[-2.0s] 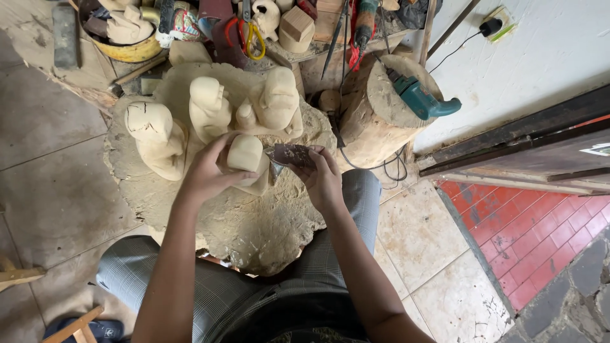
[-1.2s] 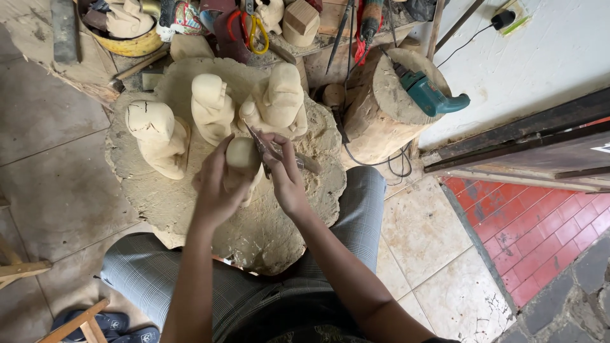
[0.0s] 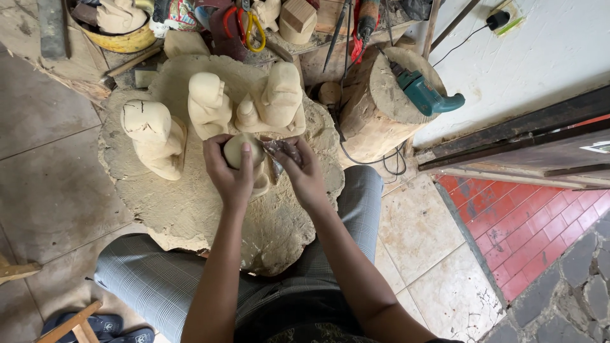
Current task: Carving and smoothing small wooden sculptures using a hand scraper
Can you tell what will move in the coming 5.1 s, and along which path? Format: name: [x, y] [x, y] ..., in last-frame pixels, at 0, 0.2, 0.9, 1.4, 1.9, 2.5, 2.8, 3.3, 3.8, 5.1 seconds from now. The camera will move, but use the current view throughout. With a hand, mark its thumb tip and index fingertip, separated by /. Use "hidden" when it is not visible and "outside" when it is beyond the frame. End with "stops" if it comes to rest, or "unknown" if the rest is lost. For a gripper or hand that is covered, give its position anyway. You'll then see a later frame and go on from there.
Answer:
dark brown sandpaper piece: [284, 152] [276, 156] [264, 153] [268, 146] [276, 152] [262, 146] [263, 148] [270, 148] [275, 153] hidden
right hand: [278, 157]/[281, 153] [266, 159]/[265, 160] [265, 162]/[266, 154] [265, 146]/[262, 140] [264, 147]/[262, 141] [264, 148]/[255, 136] [267, 155]/[256, 141] [272, 163]/[263, 148] [281, 167]/[270, 155] [258, 142]/[250, 125]

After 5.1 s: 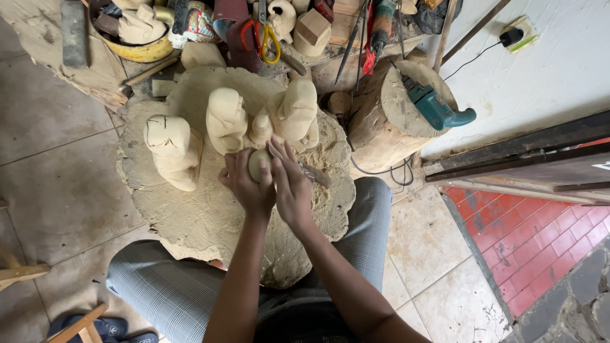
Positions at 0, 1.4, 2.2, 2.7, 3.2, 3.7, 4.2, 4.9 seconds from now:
right hand: [277, 159]/[269, 142] [283, 167]/[275, 150] [284, 167]/[276, 148] [280, 152]/[272, 139] [280, 158]/[274, 140] [289, 174]/[282, 156] stops

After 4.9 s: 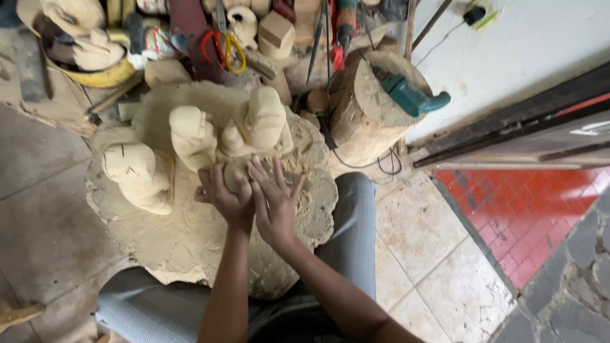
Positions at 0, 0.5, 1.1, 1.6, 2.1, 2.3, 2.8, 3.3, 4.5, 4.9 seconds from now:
pale wooden figurine with a smooth rounded head: [235, 177] [236, 179] [235, 178] [239, 179] [245, 182] [248, 181] [240, 194] [241, 200] [238, 189] [234, 190]
dark brown sandpaper piece: hidden hidden hidden hidden hidden [272, 194] [295, 188] [293, 190] [292, 184] [288, 191]
left hand: [242, 172]/[229, 164] [241, 173]/[232, 167] [241, 173]/[233, 166] [242, 173]/[233, 167] [243, 172]/[239, 164] [242, 171]/[238, 163] [257, 185]/[250, 168] [231, 159]/[244, 161] [234, 181]/[220, 166] [203, 164]/[221, 160]
right hand: [255, 184]/[246, 165] [256, 182]/[245, 167] [244, 161]/[233, 151] [249, 169]/[239, 156] [257, 179]/[251, 164] [272, 211]/[261, 200] [310, 185]/[299, 177] [309, 182]/[297, 178] [312, 174]/[301, 174] [306, 178]/[298, 175]

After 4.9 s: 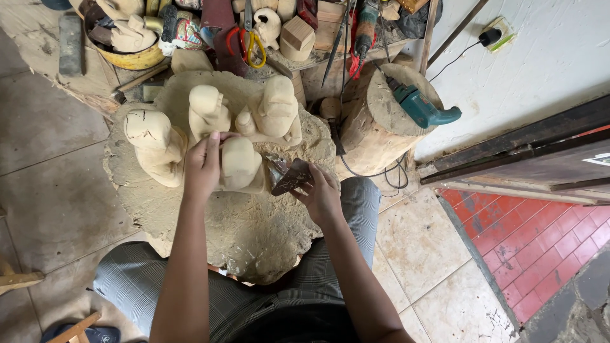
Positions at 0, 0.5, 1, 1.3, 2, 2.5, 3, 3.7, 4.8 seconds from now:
pale wooden figurine with a smooth rounded head: [240, 164] [241, 161] [244, 171] [250, 173] [242, 161] [243, 160] [247, 163] [219, 177] [220, 177]
dark brown sandpaper piece: [292, 177] [289, 177] [300, 184] [285, 173] [237, 138] hidden hidden [241, 162] [243, 161]
left hand: [215, 134]/[231, 134] [256, 161]/[224, 139] [250, 182]/[253, 138] [244, 144]/[242, 132] [240, 145]/[241, 152] [239, 146]/[240, 150] [239, 149]/[239, 153] [197, 167]/[206, 169] [210, 167]/[206, 170]
right hand: [311, 166]/[303, 164] [305, 167]/[302, 163] [304, 178]/[304, 169] [288, 170]/[290, 159] [233, 130]/[225, 135] [236, 129]/[224, 128] [262, 157]/[248, 159] [238, 164]/[228, 152] [236, 162]/[232, 160]

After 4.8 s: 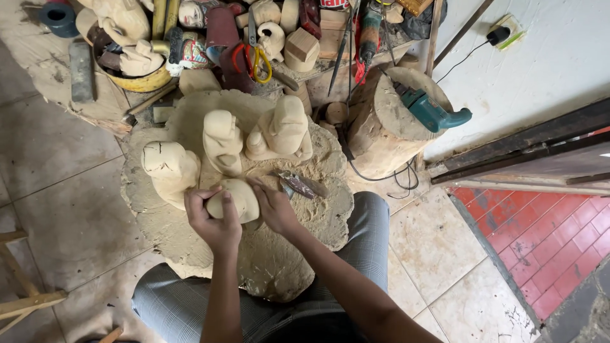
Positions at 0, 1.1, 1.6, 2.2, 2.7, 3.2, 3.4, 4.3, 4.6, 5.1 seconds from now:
dark brown sandpaper piece: [257, 185] [263, 186] [257, 183] [265, 192] [268, 183] [244, 174] [254, 186] [255, 187] [259, 182] [260, 188]
right hand: [251, 187]/[245, 184] [263, 193]/[253, 180] [249, 186]/[244, 186] [264, 201]/[253, 185] [263, 185]/[254, 181] [244, 185]/[236, 175] [259, 200]/[246, 180] [254, 196]/[243, 177] [255, 188]/[245, 175] [248, 206]/[239, 183]

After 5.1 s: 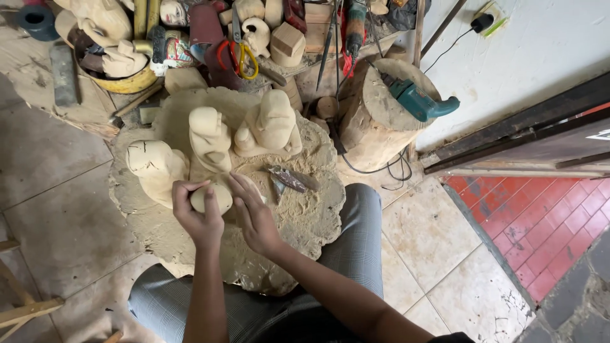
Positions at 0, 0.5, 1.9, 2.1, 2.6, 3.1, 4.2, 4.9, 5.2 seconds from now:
dark brown sandpaper piece: [249, 181] [250, 187] hidden hidden hidden hidden [236, 171] [246, 185] hidden
left hand: [208, 187]/[207, 187] [198, 193]/[198, 192] [204, 190]/[205, 188] [202, 190]/[202, 189] [201, 193]/[201, 192] [202, 190]/[202, 189] [209, 186]/[208, 186] [194, 195]/[196, 194] [193, 197]/[196, 194]
right hand: [236, 198]/[226, 176] [252, 204]/[242, 182] [242, 188]/[232, 171] [242, 186]/[229, 171] [234, 191]/[220, 171] [235, 191]/[220, 171] [232, 165]/[225, 164] [243, 199]/[234, 177] [217, 174]/[204, 167]

